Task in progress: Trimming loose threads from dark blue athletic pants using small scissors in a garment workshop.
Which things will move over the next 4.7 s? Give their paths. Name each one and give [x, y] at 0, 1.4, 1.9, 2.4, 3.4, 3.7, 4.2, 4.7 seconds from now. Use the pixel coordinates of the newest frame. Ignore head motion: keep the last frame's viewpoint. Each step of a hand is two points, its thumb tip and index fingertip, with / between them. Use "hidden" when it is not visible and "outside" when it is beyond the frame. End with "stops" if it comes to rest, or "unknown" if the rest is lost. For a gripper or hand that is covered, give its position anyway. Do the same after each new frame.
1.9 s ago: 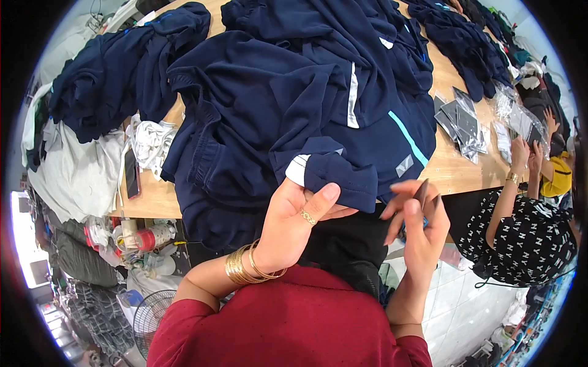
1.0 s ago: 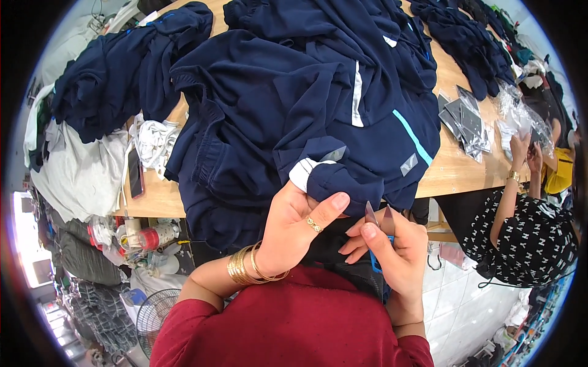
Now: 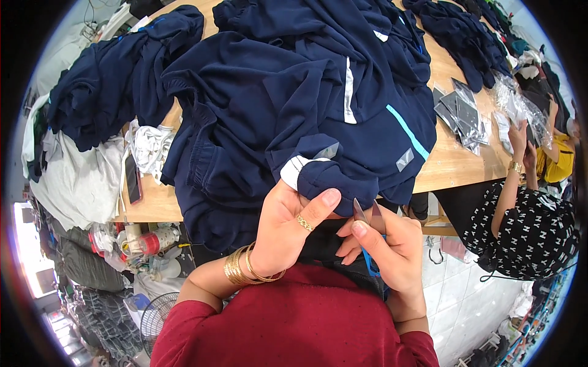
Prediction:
left hand: [331, 191]/[332, 162] [334, 196]/[330, 156] [333, 195]/[334, 164] [337, 198]/[330, 153] [338, 202]/[332, 164] [341, 204]/[332, 161] [342, 204]/[336, 165] [345, 208]/[337, 168]
right hand: [358, 223]/[349, 229] [359, 222]/[348, 229] [362, 222]/[347, 228] [369, 222]/[352, 235] [360, 226]/[349, 233] [358, 226]/[347, 232] [361, 224]/[347, 230] [366, 229]/[352, 246]

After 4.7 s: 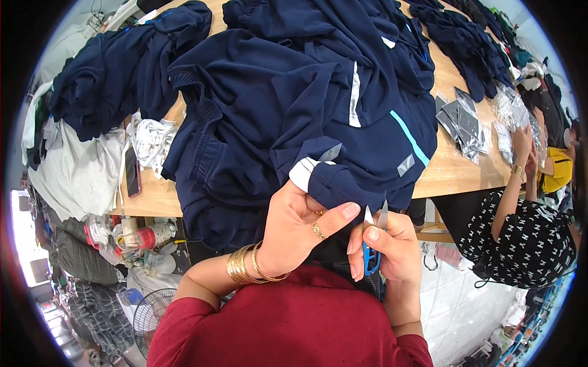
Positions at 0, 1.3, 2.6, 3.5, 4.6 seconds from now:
small blue-handled thread scissors: [374, 235] [376, 236] [406, 219] [397, 231] [402, 221]
left hand: [349, 208]/[342, 169] [350, 210]/[343, 175] [348, 208]/[341, 158] [345, 214]/[346, 188] [348, 202]/[345, 206]
right hand: [369, 229]/[354, 246] [375, 231]/[355, 253] [388, 217]/[386, 210] [360, 217]/[374, 209] [369, 226]/[394, 198]

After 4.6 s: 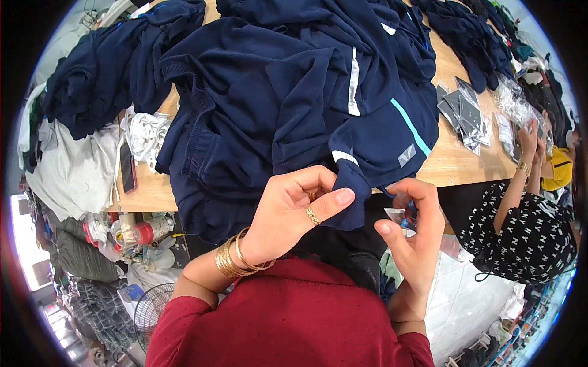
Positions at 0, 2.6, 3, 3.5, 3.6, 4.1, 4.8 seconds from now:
small blue-handled thread scissors: [404, 216] [384, 219] [384, 217] [385, 219] [383, 219] hidden hidden
left hand: [347, 195]/[345, 199] [349, 200]/[352, 195] [348, 209]/[347, 205] [348, 208]/[352, 201] stops
right hand: [370, 221]/[396, 191] [366, 222]/[376, 206] stops

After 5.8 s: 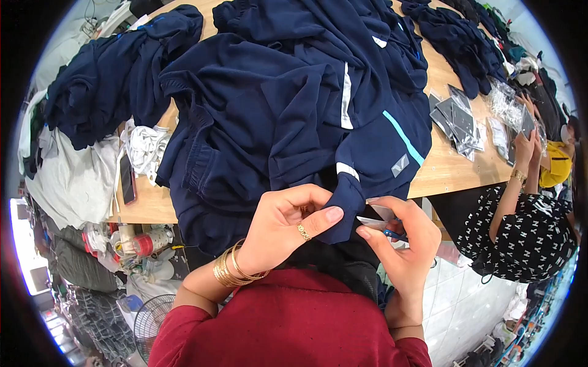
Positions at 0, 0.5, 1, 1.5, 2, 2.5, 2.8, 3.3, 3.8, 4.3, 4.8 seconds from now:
navy athletic pants with white stripe: [263, 128] [260, 129] [260, 130] [261, 130] [261, 131] [261, 130] [262, 128] [262, 130] [252, 134] [246, 136] [246, 136]
small blue-handled thread scissors: [386, 224] [381, 224] [382, 223] [383, 224] [383, 225] [382, 222] [385, 224] [393, 220] [364, 210] [372, 202] [368, 198]
left hand: [335, 213]/[339, 210] [334, 214]/[339, 211] [335, 214]/[337, 212] [337, 214]/[341, 212] [336, 214]/[340, 211] [335, 209]/[343, 209] [336, 208]/[344, 210] [339, 215]/[348, 211] [323, 219]/[322, 221] [311, 220]/[305, 223] [320, 220]/[313, 216]
right hand: [359, 228]/[377, 204] [360, 226]/[375, 204] [361, 225]/[377, 203] [357, 226]/[374, 203] [360, 225]/[377, 204] [359, 223]/[376, 205] [358, 226]/[377, 205] [355, 217]/[368, 189] [335, 223]/[341, 214] [342, 216]/[347, 216] [336, 208]/[344, 212]

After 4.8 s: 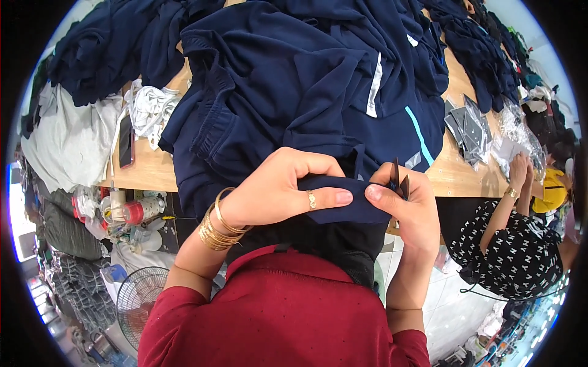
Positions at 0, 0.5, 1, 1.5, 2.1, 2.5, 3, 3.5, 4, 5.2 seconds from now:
small blue-handled thread scissors: [398, 186] [392, 190] [404, 190] [407, 194] [407, 193] [402, 192] [408, 192] [417, 194] [419, 199] [415, 196]
left hand: [348, 202]/[339, 197] [350, 209]/[345, 204] [342, 197]/[337, 195] [341, 201]/[336, 201] [341, 192]/[336, 201] [354, 202]/[348, 200] [348, 203]/[339, 201] [339, 191]/[334, 196] [336, 200]/[331, 202] [361, 208]/[358, 199]
right hand: [366, 191]/[371, 197] [360, 199]/[363, 199] [377, 205]/[377, 200] [378, 203]/[378, 198] [378, 200]/[378, 198] [374, 200]/[374, 198] [378, 198]/[378, 196] [390, 198]/[391, 194] [391, 206]/[394, 201] [383, 200]/[384, 201]

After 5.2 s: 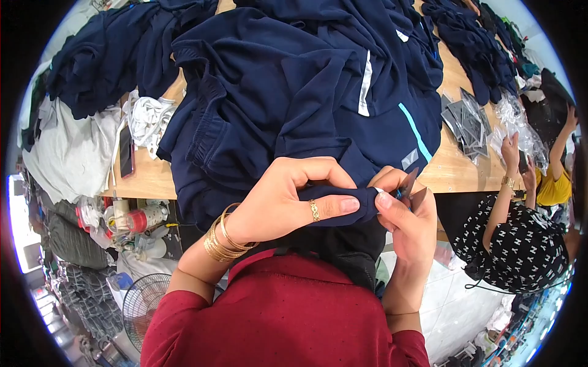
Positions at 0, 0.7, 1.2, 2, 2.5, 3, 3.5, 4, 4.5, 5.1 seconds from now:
small blue-handled thread scissors: [407, 195] [406, 196] [406, 196] [396, 195] [419, 193] [419, 193] [414, 193] [409, 189] [412, 185] [392, 258]
left hand: [352, 208]/[348, 200] [353, 212]/[354, 205] [358, 206]/[357, 199] [358, 208]/[355, 204] [337, 203]/[326, 209] [339, 205]/[333, 210] [350, 218]/[342, 214] [345, 224]/[342, 217] [352, 209]/[347, 205] [320, 196]/[322, 192]

